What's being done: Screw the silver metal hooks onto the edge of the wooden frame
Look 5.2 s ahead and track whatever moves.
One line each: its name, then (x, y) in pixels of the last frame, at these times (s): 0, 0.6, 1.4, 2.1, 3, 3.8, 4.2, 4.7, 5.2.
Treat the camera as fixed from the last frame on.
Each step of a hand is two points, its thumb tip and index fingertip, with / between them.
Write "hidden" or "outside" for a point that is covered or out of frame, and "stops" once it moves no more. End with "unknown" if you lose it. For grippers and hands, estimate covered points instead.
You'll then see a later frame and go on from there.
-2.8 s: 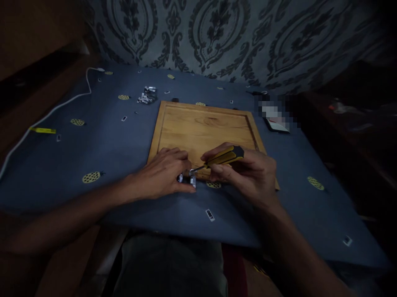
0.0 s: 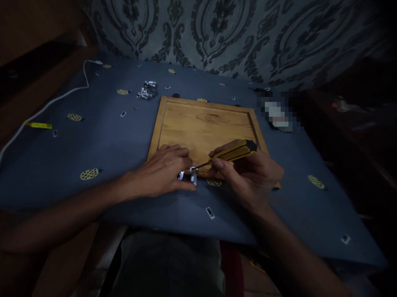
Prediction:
yellow and black screwdriver: (226, 156) (222, 155) (245, 146) (226, 152) (221, 154) (223, 145) (216, 143) (199, 141) (204, 138)
left hand: (195, 188)/(190, 173) (195, 189)/(189, 172) (195, 189)/(189, 172) (195, 190)/(189, 172) (196, 190)/(191, 171) (193, 188)/(189, 174) (185, 185)/(189, 171) (184, 187)/(188, 173) (195, 194)/(188, 173)
right hand: (207, 157)/(212, 159) (206, 155)/(209, 155) (236, 145)/(228, 128) (216, 152)/(208, 139) (213, 158)/(202, 144) (237, 125)/(234, 109) (239, 124)/(222, 119) (213, 136)/(211, 130) (217, 132)/(209, 135)

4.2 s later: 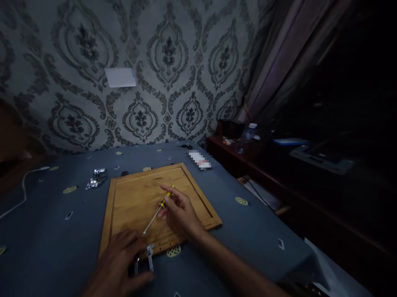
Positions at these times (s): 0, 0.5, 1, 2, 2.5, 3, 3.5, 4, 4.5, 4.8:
yellow and black screwdriver: (161, 208) (152, 208) (151, 207) hidden hidden (153, 207) stops
small screw: hidden hidden hidden hidden hidden (134, 221) (152, 234) (158, 232) stops
silver metal hook rail: (144, 257) (144, 257) (146, 260) (150, 258) (145, 258) (144, 257) (142, 255) (141, 255) (135, 258) (135, 258)
left hand: (149, 272)/(150, 248) (149, 275)/(149, 252) (156, 281)/(146, 254) (159, 275)/(151, 248) (154, 275)/(150, 249) (153, 271)/(148, 250) (149, 280)/(144, 246) (149, 282)/(142, 246) (134, 294)/(133, 250) (140, 286)/(137, 248)
right hand: (161, 195)/(158, 187) (155, 205)/(159, 194) (152, 204)/(153, 203) (78, 206)/(81, 198) (90, 195)/(84, 195) (132, 223)/(138, 221) (151, 233)/(153, 230) (158, 231)/(157, 227) (157, 233)/(160, 231) (156, 236)/(160, 233)

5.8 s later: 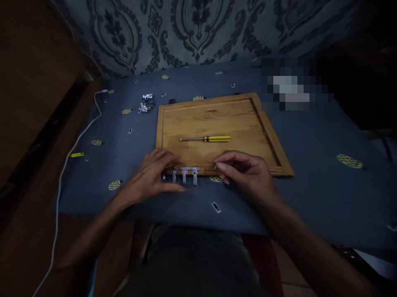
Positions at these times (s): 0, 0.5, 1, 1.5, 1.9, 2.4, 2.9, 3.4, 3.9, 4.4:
small screw: (215, 164) (215, 164) (215, 164) (214, 166) (211, 167) (196, 170) (196, 172) stops
silver metal hook rail: (184, 174) (184, 174) (187, 175) (189, 175) (189, 176) (192, 178) stops
left hand: (185, 191)/(181, 161) (186, 193)/(184, 166) (197, 193)/(190, 168) (201, 192)/(193, 170) (202, 190)/(193, 171) stops
right hand: (211, 165)/(213, 163) (214, 164)/(213, 163) (212, 164)/(213, 163) (213, 165)/(212, 164) (208, 166)/(210, 166) (199, 173)/(192, 172) (200, 174)/(193, 173) (199, 175)/(192, 175) (199, 176)/(191, 178) (198, 175)/(194, 178)

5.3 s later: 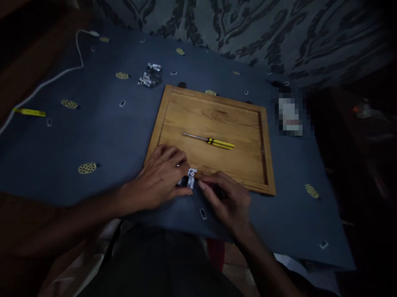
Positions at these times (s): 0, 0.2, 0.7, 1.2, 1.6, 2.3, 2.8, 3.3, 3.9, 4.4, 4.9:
silver metal hook rail: (187, 177) (188, 177) (188, 175) (180, 172) (179, 173) (179, 174) (179, 173) (179, 172) (184, 175) stops
left hand: (191, 191)/(188, 171) (191, 190)/(188, 172) (191, 190)/(187, 171) (172, 188)/(171, 158) (175, 190)/(175, 162) (181, 187)/(180, 166) (182, 188)/(179, 166) (170, 184)/(171, 158) (188, 194)/(189, 167) (190, 190)/(190, 169) (188, 186)/(189, 171)
right hand: (200, 181)/(196, 182) (192, 185)/(192, 188) (188, 183)/(190, 193) (188, 181)/(190, 191) (188, 181)/(189, 189) (189, 181)/(188, 189) (189, 181)/(188, 188) (190, 182)/(190, 189) (189, 182)/(189, 189) (188, 182)/(188, 190) (188, 181)/(185, 189)

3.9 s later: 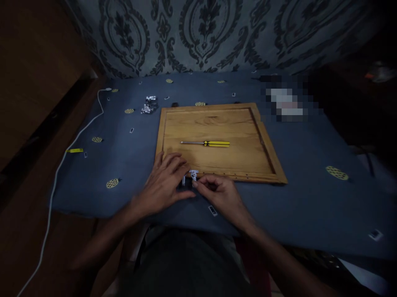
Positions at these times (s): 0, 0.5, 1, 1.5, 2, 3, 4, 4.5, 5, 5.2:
yellow and black screwdriver: (205, 144) (205, 144) (205, 144) (204, 144) (209, 141) (224, 160) (213, 163) (209, 162) stops
left hand: (195, 194)/(192, 170) (197, 190)/(193, 171) (195, 188)/(193, 174) (193, 187)/(192, 172) (194, 187)/(192, 172) (199, 193)/(193, 172) stops
right hand: (192, 182)/(195, 190) (191, 182)/(194, 191) (193, 182)/(193, 191) (216, 149)/(211, 142) (217, 149)/(213, 147) (242, 153)/(239, 147) (222, 160)/(223, 153) (209, 163)/(205, 157) (210, 163)/(204, 146) (207, 164)/(201, 154)

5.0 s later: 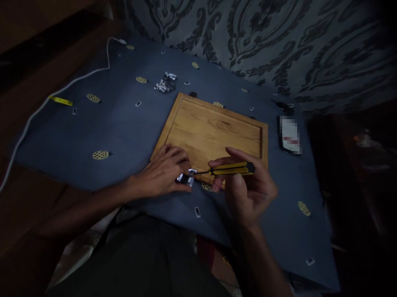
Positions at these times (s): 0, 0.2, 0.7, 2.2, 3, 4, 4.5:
yellow and black screwdriver: (225, 169) (223, 170) (240, 172) (222, 170) (207, 163) (226, 165) (227, 164)
right hand: (227, 171)/(226, 151) (222, 170)/(220, 158) (242, 168)/(244, 166) (219, 170)/(216, 161) (200, 162)/(197, 162) (219, 161)/(221, 159) (222, 160)/(221, 160)

